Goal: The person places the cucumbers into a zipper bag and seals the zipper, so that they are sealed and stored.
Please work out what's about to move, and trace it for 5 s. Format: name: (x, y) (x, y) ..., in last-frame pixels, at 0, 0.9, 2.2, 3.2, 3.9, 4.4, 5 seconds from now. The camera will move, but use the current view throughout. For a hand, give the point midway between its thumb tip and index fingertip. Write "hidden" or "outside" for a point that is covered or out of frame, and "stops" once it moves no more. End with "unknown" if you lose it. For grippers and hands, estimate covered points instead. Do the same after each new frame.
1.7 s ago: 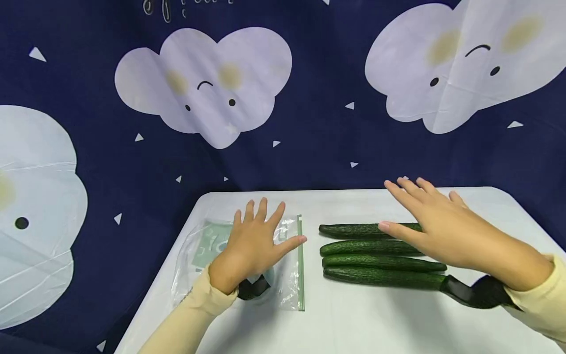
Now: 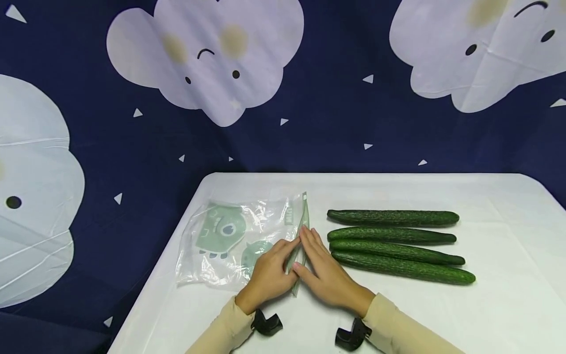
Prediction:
left hand: (300, 253) (287, 249) (281, 247) (273, 245) (257, 242) (263, 244) (266, 246)

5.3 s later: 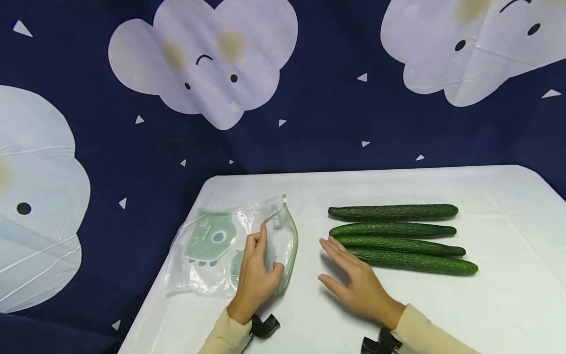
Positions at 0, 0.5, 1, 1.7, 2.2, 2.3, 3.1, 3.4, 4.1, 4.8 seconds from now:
long green cucumber: (407, 261) (407, 261) (407, 261) (407, 260) (408, 259) (408, 259) (411, 259) (408, 260) (379, 260) (345, 267)
right hand: (323, 260) (444, 249) (470, 253) (467, 260) (468, 263) (468, 263) (469, 261) (468, 260) (439, 262) (400, 262)

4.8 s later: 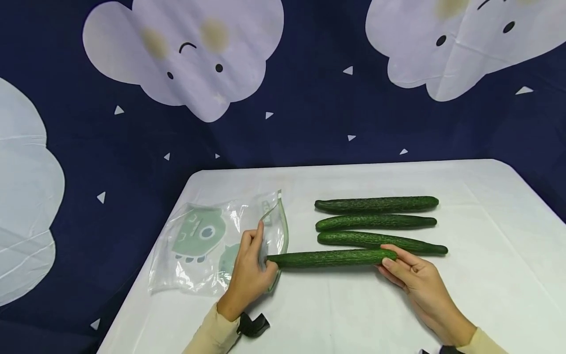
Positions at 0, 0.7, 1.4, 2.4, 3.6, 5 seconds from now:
long green cucumber: (331, 259) (322, 257) (305, 256) (300, 251) (283, 253) (285, 253)
right hand: (384, 253) (375, 251) (359, 252) (350, 246) (331, 251) (336, 248)

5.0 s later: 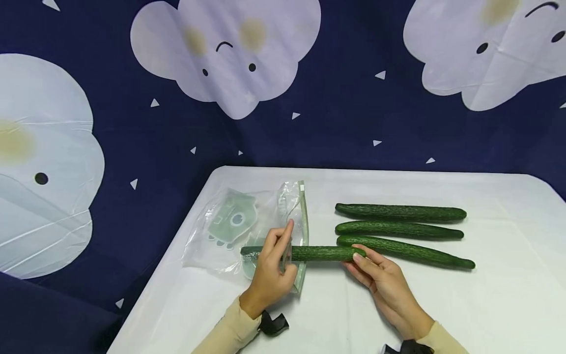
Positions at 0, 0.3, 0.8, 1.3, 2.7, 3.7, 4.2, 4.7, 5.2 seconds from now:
clear zipper bag with green print: (249, 232) (253, 232) (257, 229) (251, 229) (249, 232) (248, 234) (253, 231) (260, 220) (260, 221)
long green cucumber: (303, 253) (285, 264) (275, 256) (268, 266) (263, 264) (260, 265) (258, 261) (255, 253) (256, 253)
right hand: (356, 251) (335, 260) (320, 254) (309, 274) (303, 271) (308, 269) (307, 270) (301, 272) (302, 273)

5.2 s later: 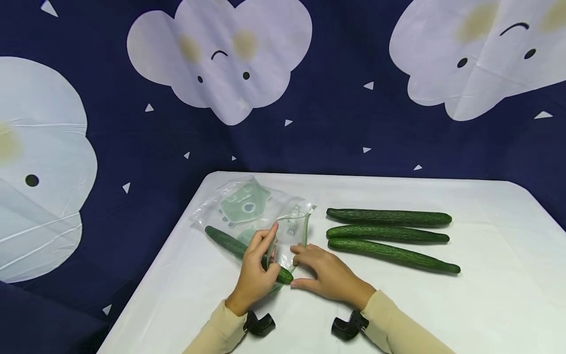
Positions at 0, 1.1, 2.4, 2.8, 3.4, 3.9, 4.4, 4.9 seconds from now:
clear zipper bag with green print: (253, 224) (257, 221) (266, 219) (291, 234) (260, 255) (255, 253) stops
long green cucumber: (249, 256) (246, 249) (246, 241) (267, 254) (253, 286) stops
left hand: (275, 243) (276, 243) (280, 244) (299, 253) (288, 261) (304, 241) (300, 244) (295, 241)
right hand: (293, 275) (289, 268) (295, 272) (327, 285) (331, 279) (333, 277) (412, 262) (443, 263)

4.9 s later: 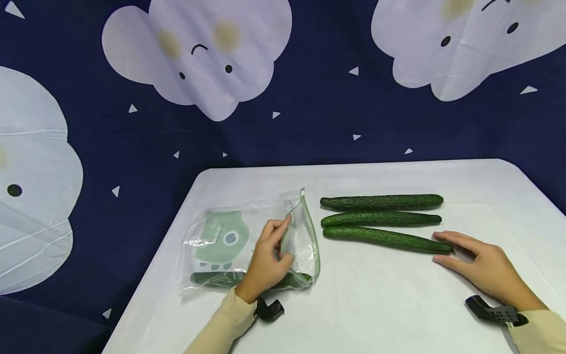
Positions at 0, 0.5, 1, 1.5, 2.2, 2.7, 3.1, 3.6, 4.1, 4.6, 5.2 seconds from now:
long green cucumber: (388, 238) (389, 238) (394, 238) (393, 239) (362, 254) (335, 252) (320, 254) (302, 249) (289, 250) (290, 252) (264, 255)
right hand: (438, 245) (437, 246) (446, 243) (445, 243) (412, 251) (384, 250) (364, 252) (344, 244) (333, 245) (344, 248) (319, 252)

